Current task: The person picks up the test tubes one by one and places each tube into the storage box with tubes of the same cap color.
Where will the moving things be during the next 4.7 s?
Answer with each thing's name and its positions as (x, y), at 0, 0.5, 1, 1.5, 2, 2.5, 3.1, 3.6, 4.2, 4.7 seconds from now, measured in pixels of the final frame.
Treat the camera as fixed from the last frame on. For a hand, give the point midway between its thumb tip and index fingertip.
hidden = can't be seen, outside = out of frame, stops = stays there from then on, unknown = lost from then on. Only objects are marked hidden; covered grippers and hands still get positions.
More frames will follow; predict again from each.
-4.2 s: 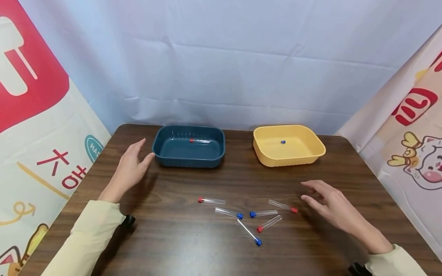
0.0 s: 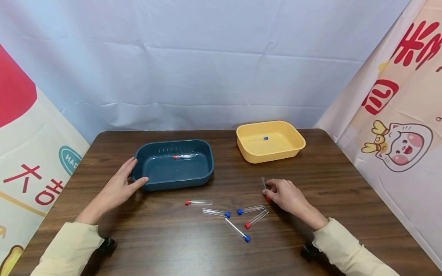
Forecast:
clear test tube with red cap: (266, 189) (262, 188) (262, 188) (263, 189) (262, 189) (263, 188) (254, 179) (243, 170) (229, 159) (216, 154)
right hand: (270, 188) (270, 184) (268, 187) (266, 187) (266, 187) (266, 188) (258, 181) (247, 171) (232, 160) (219, 155)

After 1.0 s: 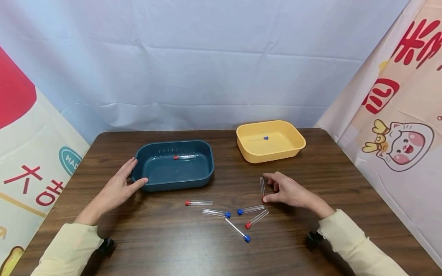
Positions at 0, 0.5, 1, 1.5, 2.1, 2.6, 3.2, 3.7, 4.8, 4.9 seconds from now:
clear test tube with red cap: (263, 189) (263, 189) (262, 189) (263, 188) (254, 179) (243, 170) (229, 159) (216, 154) (186, 154) (183, 156)
right hand: (268, 187) (266, 187) (266, 187) (266, 188) (258, 181) (247, 171) (232, 160) (219, 155) (189, 154) (187, 155)

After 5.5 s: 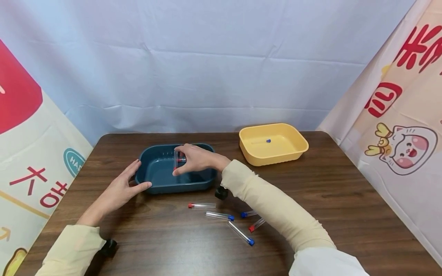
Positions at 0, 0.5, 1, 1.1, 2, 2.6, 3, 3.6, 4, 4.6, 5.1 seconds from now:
clear test tube with red cap: (175, 161) (172, 166) (170, 168) (170, 170) stops
right hand: (179, 160) (175, 165) (174, 167) (174, 168) (183, 157) (200, 158) (214, 163) (241, 180) (252, 190) (261, 207) (266, 218)

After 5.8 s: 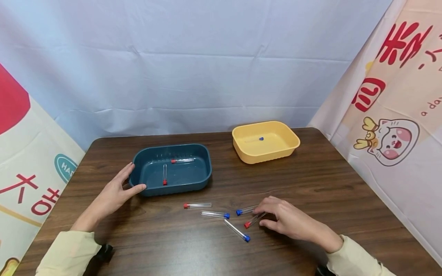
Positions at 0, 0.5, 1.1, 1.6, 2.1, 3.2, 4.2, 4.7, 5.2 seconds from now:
clear test tube with red cap: (256, 219) (262, 223) (270, 220) (277, 216) (278, 213) (273, 202) (271, 199) (271, 198) (267, 197)
right hand: (261, 218) (266, 221) (273, 220) (280, 216) (283, 212) (278, 203) (276, 198) (274, 197) (275, 194)

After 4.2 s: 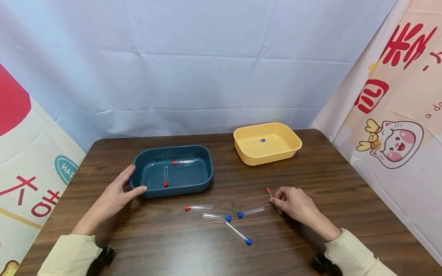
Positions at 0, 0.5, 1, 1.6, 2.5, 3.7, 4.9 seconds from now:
clear test tube with red cap: (274, 201) (273, 200) (269, 199) (269, 199) (272, 199) (271, 200) (260, 184)
right hand: (278, 201) (276, 199) (277, 196) (276, 199) (274, 199) (274, 200) (263, 184)

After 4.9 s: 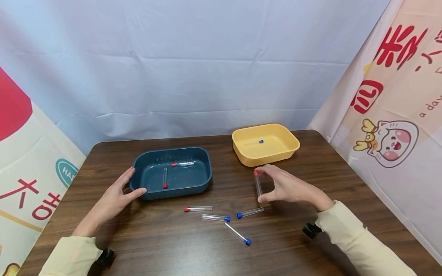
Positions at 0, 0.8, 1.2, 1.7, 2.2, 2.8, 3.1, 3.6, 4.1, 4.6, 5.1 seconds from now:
clear test tube with red cap: (258, 184) (239, 167) (230, 162) (217, 158) (202, 154) (189, 154) (183, 156) (178, 162) (176, 168) (174, 171) (171, 175)
right hand: (262, 184) (242, 168) (232, 164) (221, 158) (206, 156) (193, 155) (187, 157) (182, 162) (179, 169) (177, 171) (176, 172)

